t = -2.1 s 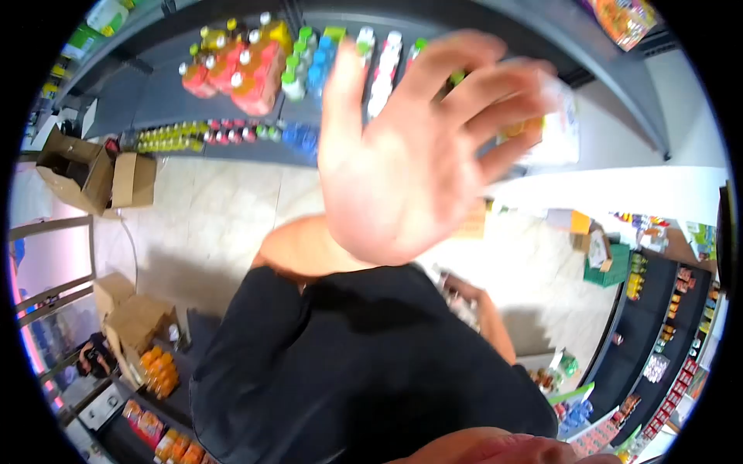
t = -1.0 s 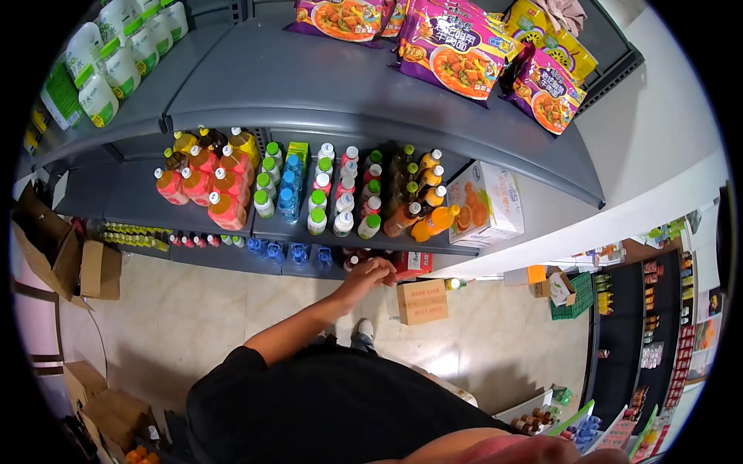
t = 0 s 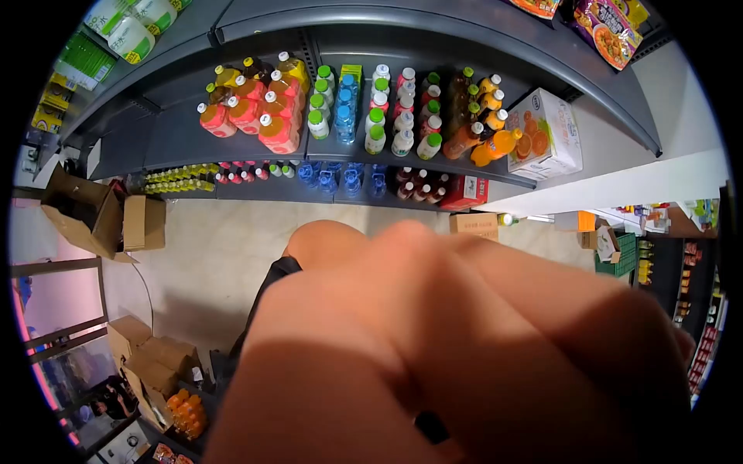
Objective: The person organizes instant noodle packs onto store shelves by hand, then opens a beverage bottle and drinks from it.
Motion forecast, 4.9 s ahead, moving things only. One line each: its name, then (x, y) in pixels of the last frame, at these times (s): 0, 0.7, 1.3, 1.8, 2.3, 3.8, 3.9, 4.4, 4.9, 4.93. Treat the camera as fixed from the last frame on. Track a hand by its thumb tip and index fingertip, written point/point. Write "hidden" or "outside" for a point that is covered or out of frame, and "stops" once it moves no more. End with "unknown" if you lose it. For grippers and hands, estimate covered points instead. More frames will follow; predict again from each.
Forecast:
purple instant noodle pack: (536, 6) (536, 6) (536, 6) (536, 6) (618, 31) (141, 377) (140, 385) (160, 435) (166, 453) (166, 454)
left hand: outside/(526, 427) (310, 187)/(398, 193) (369, 199)/(375, 199) outside outside (150, 399)/(147, 403) (148, 406)/(145, 412) (166, 446)/(168, 453) (168, 458)/(173, 463) (168, 458)/(173, 463)
right hand: (438, 305)/(440, 308) (442, 282)/(444, 281) (445, 251)/(447, 246) (605, 50)/(607, 32) (568, 14)/outside (146, 366)/(135, 356) (141, 374)/(132, 367) (154, 429)/(149, 426) (160, 449)/(153, 450) (161, 448)/(154, 450)

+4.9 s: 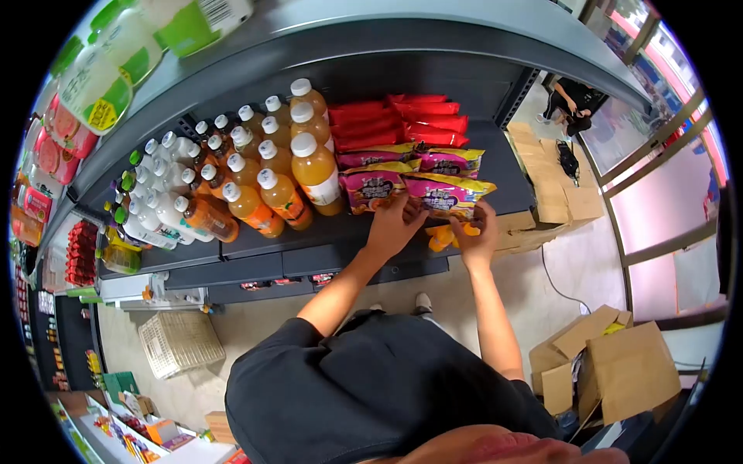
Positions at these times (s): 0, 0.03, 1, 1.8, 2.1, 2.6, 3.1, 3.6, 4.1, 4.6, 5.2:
left hand: (425, 215)/(413, 200) (426, 213)/(414, 196) (443, 211)/(422, 186) (405, 290)/(398, 276) (328, 388)/(327, 388) (392, 433)/(391, 432) (354, 437)/(358, 432) (217, 460)/(215, 459) outside unknown
right hand: (452, 220)/(473, 202) (451, 218)/(472, 199) (460, 204)/(477, 186) (446, 238)/(450, 237) (398, 305)/(388, 297) (289, 378)/(283, 378) (289, 364)/(291, 361) (215, 393)/(218, 392) outside unknown

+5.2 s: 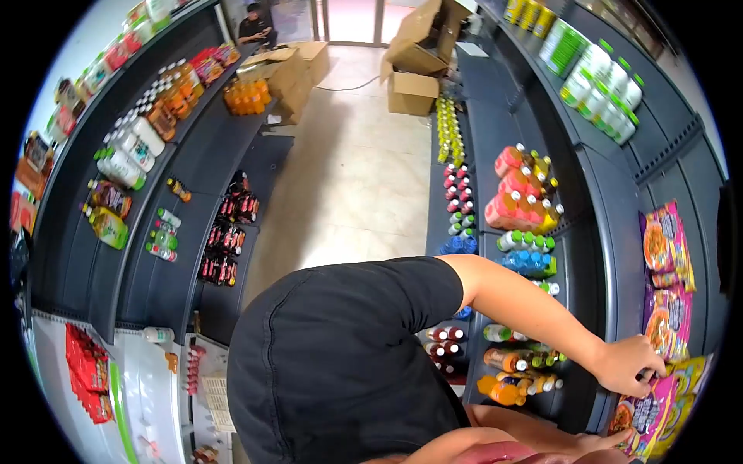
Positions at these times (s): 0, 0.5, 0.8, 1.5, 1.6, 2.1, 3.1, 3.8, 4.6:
purple instant noodle pack: (642, 415) (475, 189) (385, 160) (325, 91) (315, 86) (287, 68) (246, 28) (215, 46) (214, 46)
left hand: (639, 390)/(649, 380) (459, 222)/(485, 186) (391, 175)/(404, 154) (316, 96)/(314, 92) (305, 93)/(302, 89) (278, 74)/(277, 72) (249, 31)/(240, 28) (224, 45)/(215, 47) (286, 135)/(285, 141)
right hand: (635, 430)/(636, 453) (526, 249)/(541, 250) (423, 199)/(431, 196) (339, 103)/(342, 96) (329, 96)/(332, 89) (301, 76)/(307, 73) (251, 34)/(253, 28) (220, 50)/(219, 44) (266, 50)/(264, 53)

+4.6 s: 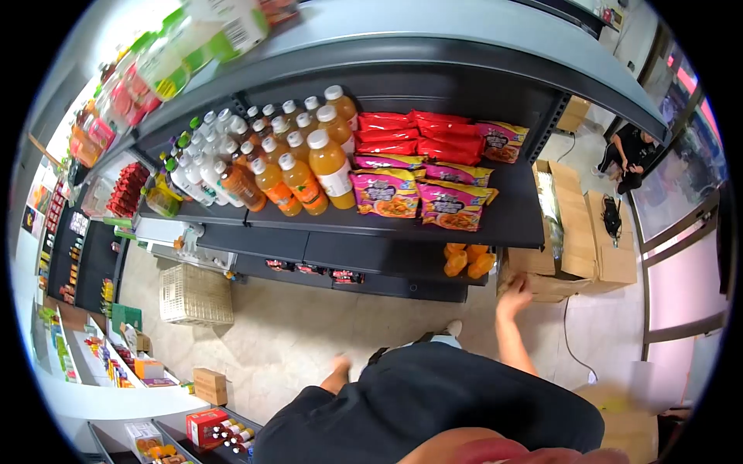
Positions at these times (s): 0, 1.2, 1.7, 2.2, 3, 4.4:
left hand: (358, 350)/(357, 346) (264, 418)/(268, 418) (241, 443)/(245, 443) (240, 431)/(247, 430) outside (206, 437)/(213, 443)
right hand: (519, 276)/(511, 274) (231, 343)/(231, 343) (194, 392)/(198, 391) unknown

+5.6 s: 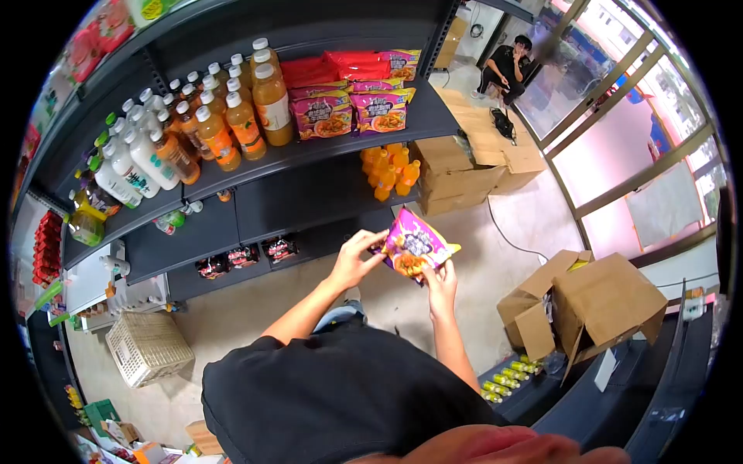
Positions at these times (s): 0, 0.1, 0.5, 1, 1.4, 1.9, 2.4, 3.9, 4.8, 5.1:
purple instant noodle pack: (416, 246) (420, 223) (454, 157) (433, 77) (403, 68) stops
left hand: (384, 257)/(388, 233) (388, 234)/(392, 209) (432, 166)/(431, 139) (442, 97)/(420, 76) (433, 92)/(417, 77) (399, 181)/(394, 171) (304, 362)/(287, 356) outside unknown
right hand: (425, 266)/(434, 254) (428, 243)/(438, 231) (458, 172)/(468, 167) (442, 85)/(444, 80) (412, 74)/(418, 71) (434, 102)/(436, 98) (294, 314)/(289, 314) outside unknown

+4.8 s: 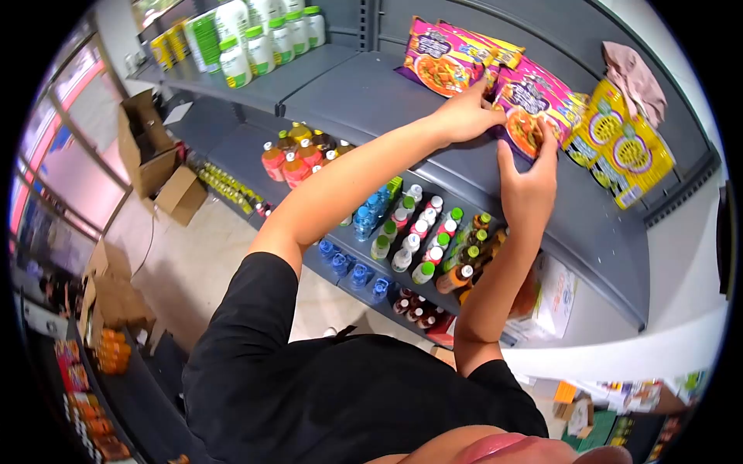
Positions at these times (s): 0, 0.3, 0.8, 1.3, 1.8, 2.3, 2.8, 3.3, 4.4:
purple instant noodle pack: (534, 108) (527, 111) (224, 188) (175, 313) (147, 277) (103, 277) (81, 310) (63, 314) (60, 344)
left hand: (507, 120)/(485, 84) (493, 128)/(476, 87) (207, 232)/(182, 203) (173, 333)/(167, 327) (146, 290)/(138, 291) (104, 286)/(97, 293) (82, 318)/(78, 323) (67, 318)/(62, 326) (64, 325)/(63, 328)
right hand: (508, 140)/(541, 120) (523, 155)/(545, 135) (258, 240)/(263, 192) (191, 315)/(179, 297) (160, 281)/(154, 264) (113, 276)/(107, 266) (87, 304)/(81, 299) (69, 310)/(64, 306) (64, 339)/(59, 338)

